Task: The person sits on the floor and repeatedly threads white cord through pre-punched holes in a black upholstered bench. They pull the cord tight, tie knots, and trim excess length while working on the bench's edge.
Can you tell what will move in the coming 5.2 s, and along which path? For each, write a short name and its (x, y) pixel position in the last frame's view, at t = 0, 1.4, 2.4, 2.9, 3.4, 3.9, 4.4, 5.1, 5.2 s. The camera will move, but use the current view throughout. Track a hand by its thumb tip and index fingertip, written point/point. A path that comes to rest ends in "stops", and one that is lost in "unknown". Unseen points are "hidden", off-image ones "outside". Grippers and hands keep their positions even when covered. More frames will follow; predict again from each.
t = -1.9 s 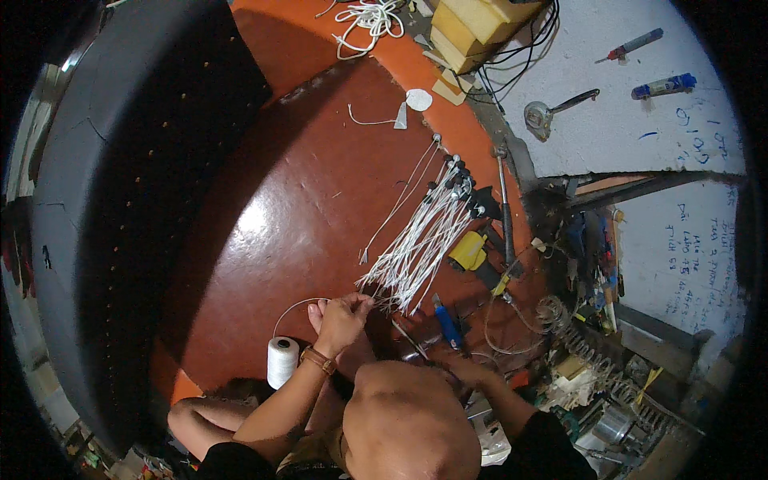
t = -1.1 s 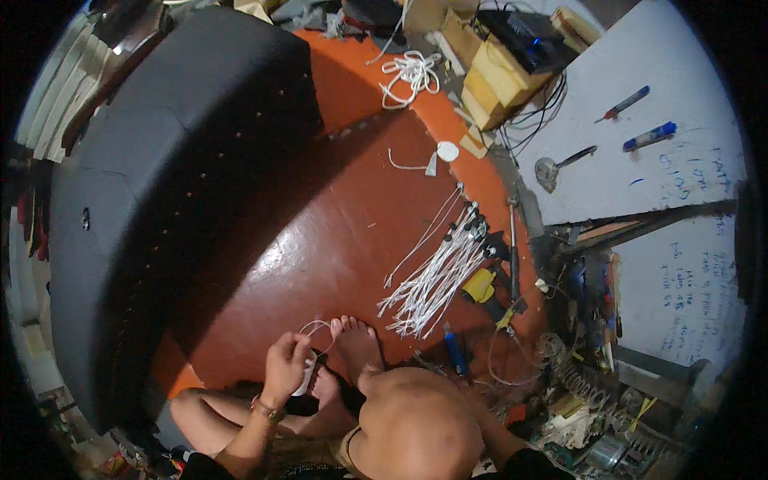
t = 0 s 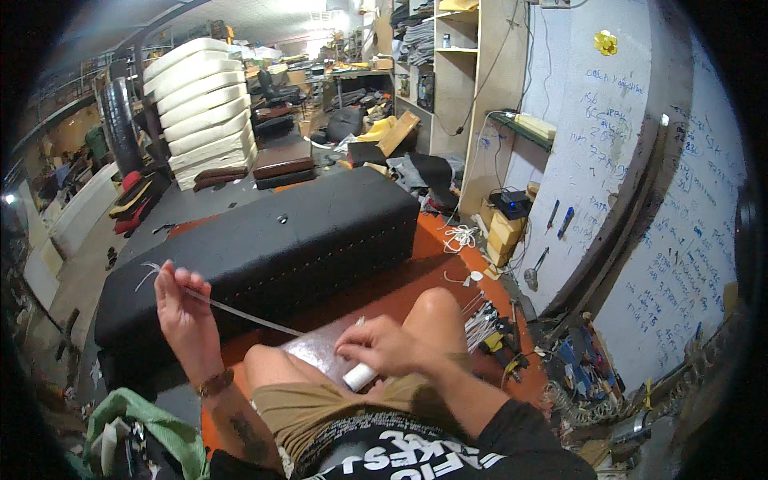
length of white cord: (254, 319) (383, 259) (337, 315) (326, 356) (354, 332) (331, 351) (337, 341) (345, 347) (358, 337)
left hand: (159, 278)/(171, 264) (366, 326)/(371, 327) (286, 335)/(293, 339) (310, 331)/(315, 327) (353, 363)/(354, 364) (317, 343)/(321, 339) (333, 345)/(338, 343) (318, 350)/(317, 349) (321, 355)/(320, 355)
right hand: (342, 351)/(337, 349) (410, 146)/(409, 156) (405, 249)/(404, 255) (340, 379)/(340, 375) (360, 302)/(361, 313) (346, 340)/(345, 330) (344, 348)/(341, 341) (385, 351)/(379, 359) (408, 324)/(401, 329)

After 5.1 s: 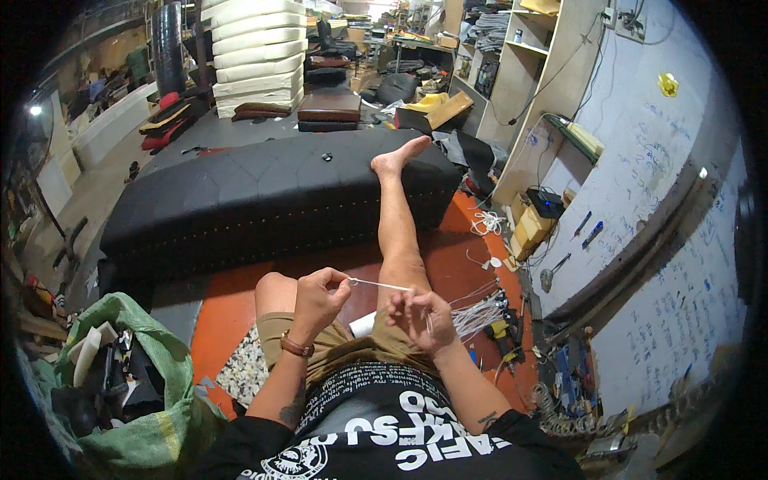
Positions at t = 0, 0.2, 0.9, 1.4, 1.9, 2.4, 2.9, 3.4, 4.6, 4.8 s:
length of white cord: (379, 284) (393, 278) (422, 276) (384, 206) (391, 229) (387, 227) (374, 232) (366, 242) (361, 244) (359, 251)
black upholstery button: hidden hidden hidden hidden (327, 162) (319, 167) (353, 238) (358, 251) (360, 246) (356, 254)
left hand: (349, 283)/(347, 282) (350, 289)/(348, 289) (385, 313)/(384, 311) (344, 249)/(341, 240) (328, 167)/(323, 160) (319, 166)/(316, 164) (349, 234)/(349, 233) (355, 249)/(356, 248) (360, 246)/(360, 244) (354, 252)/(353, 251)
right hand: (419, 296)/(411, 303) (445, 277)/(438, 279) (466, 197)/(461, 202) (387, 195)/(385, 183) (394, 223)/(391, 215) (390, 225)/(389, 216) (378, 236)/(375, 225) (373, 244)/(371, 241) (369, 251)/(366, 241) (364, 251)/(361, 241)

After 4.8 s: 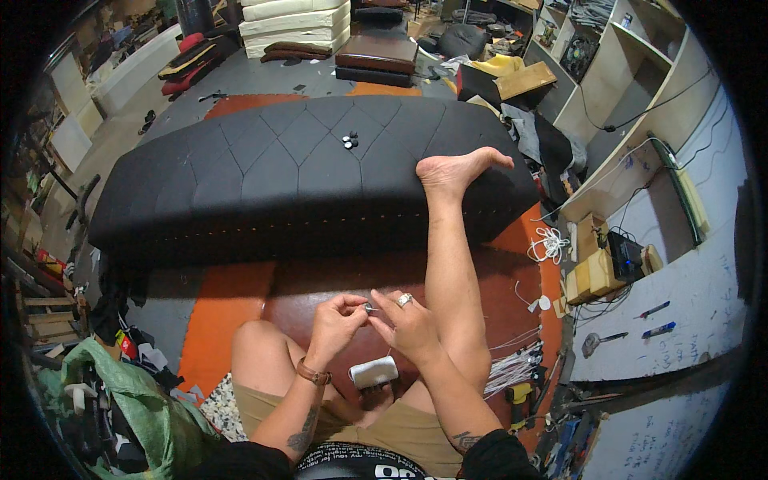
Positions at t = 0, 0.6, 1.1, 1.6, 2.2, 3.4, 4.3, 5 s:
length of white cord: (372, 310) (371, 311) (375, 307) (373, 305) (367, 326) (315, 349) (303, 358) (334, 362)
black upholstery button: (367, 308) (370, 309) (384, 303) (377, 307) (363, 325) (267, 353) (240, 346) hidden
left hand: (365, 306)/(365, 302) (366, 305)/(368, 302) (363, 312)/(365, 307) (371, 307)/(372, 301) (364, 335)/(363, 319) (266, 357)/(267, 354) (248, 351)/(246, 342) (334, 369)/(319, 333)
right hand: (377, 314)/(376, 300) (377, 315)/(377, 304) (384, 308)/(381, 291) (380, 310)/(377, 301) (368, 326)/(367, 329) (386, 319)/(381, 331) (371, 338)/(371, 346) (329, 369)/(340, 357)

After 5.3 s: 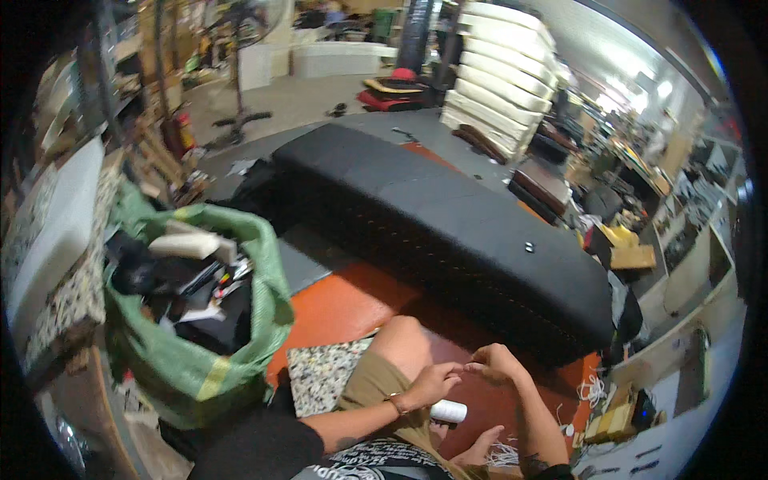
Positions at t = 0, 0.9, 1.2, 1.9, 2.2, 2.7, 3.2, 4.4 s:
metal scissors: hidden hidden outside outside outside (504, 463) hidden hidden
length of white cord: (464, 367) (492, 459) (514, 465) (501, 463) (505, 463) (498, 464) hidden hidden
length of white cord: hidden hidden hidden hidden hidden hidden (504, 403) (547, 331)
black upholstery button: hidden (510, 474) (536, 474) hidden hidden hidden hidden hidden
left hand: (457, 378)/(462, 366) (473, 444)/(470, 442) (491, 453)/(489, 449) (480, 453)/(477, 450) (484, 454)/(480, 452) (480, 457)/(476, 455) (498, 403)/(494, 405) (503, 324)/(503, 327)
right hand: (469, 368)/(474, 364) (511, 474)/(506, 476) (533, 475)/(536, 476) outside outside (473, 474)/(461, 477) outside (581, 335)/(572, 339)

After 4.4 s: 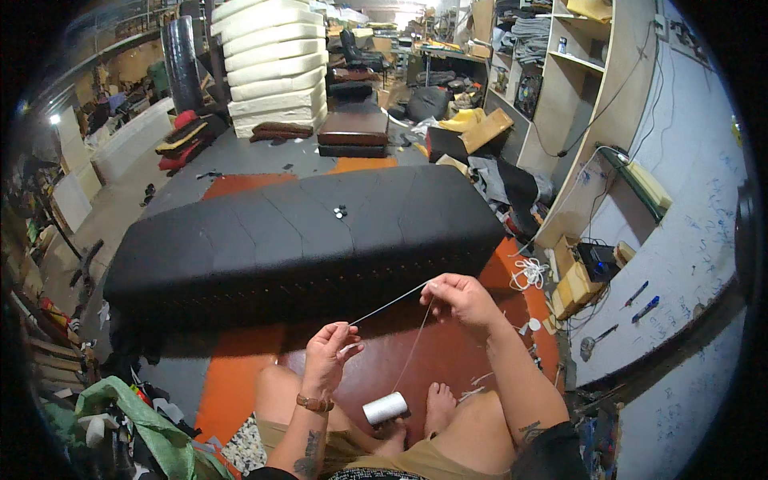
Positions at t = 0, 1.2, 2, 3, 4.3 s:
length of white cord: (390, 304) (425, 302) (412, 321) (443, 322) (465, 320)
left hand: (341, 326)/(347, 326) (397, 332)/(406, 329) (384, 339)/(385, 340) (393, 375)/(395, 379) (417, 384)/(418, 385)
right hand: (430, 286)/(424, 296) (445, 280)/(440, 292) (438, 303)/(434, 311) (496, 250)/(493, 257) (516, 244)/(508, 247)

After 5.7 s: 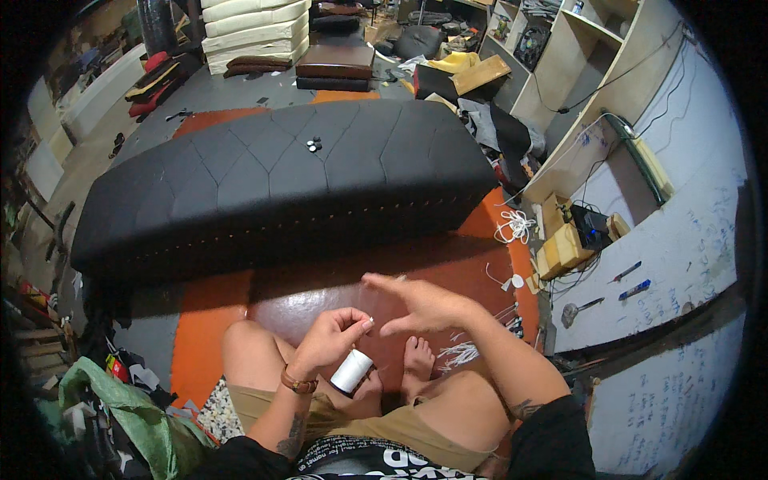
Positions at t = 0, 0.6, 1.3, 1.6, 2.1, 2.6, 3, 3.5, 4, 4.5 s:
length of white cord: (368, 325) (362, 321) (369, 315) (356, 303) (351, 316) (345, 323) (351, 321) (335, 312) (327, 302) (337, 317)
left hand: (368, 323)/(370, 328) (355, 327)/(358, 332) (360, 330)/(360, 324) (343, 320)/(348, 321) (340, 314)/(347, 314) (341, 325)/(348, 326) (350, 327)/(350, 325) (326, 312)/(332, 310) (322, 304)/(327, 305) (333, 318)/(334, 316)
right hand: (386, 334)/(370, 275) (367, 319)/(374, 325) (375, 305)/(375, 302) (372, 292)/(373, 288) (356, 337)/(355, 333) (347, 319)/(350, 322) (352, 301)/(351, 300) (344, 305)/(345, 299) (336, 310)/(338, 303) (338, 321)/(351, 319)

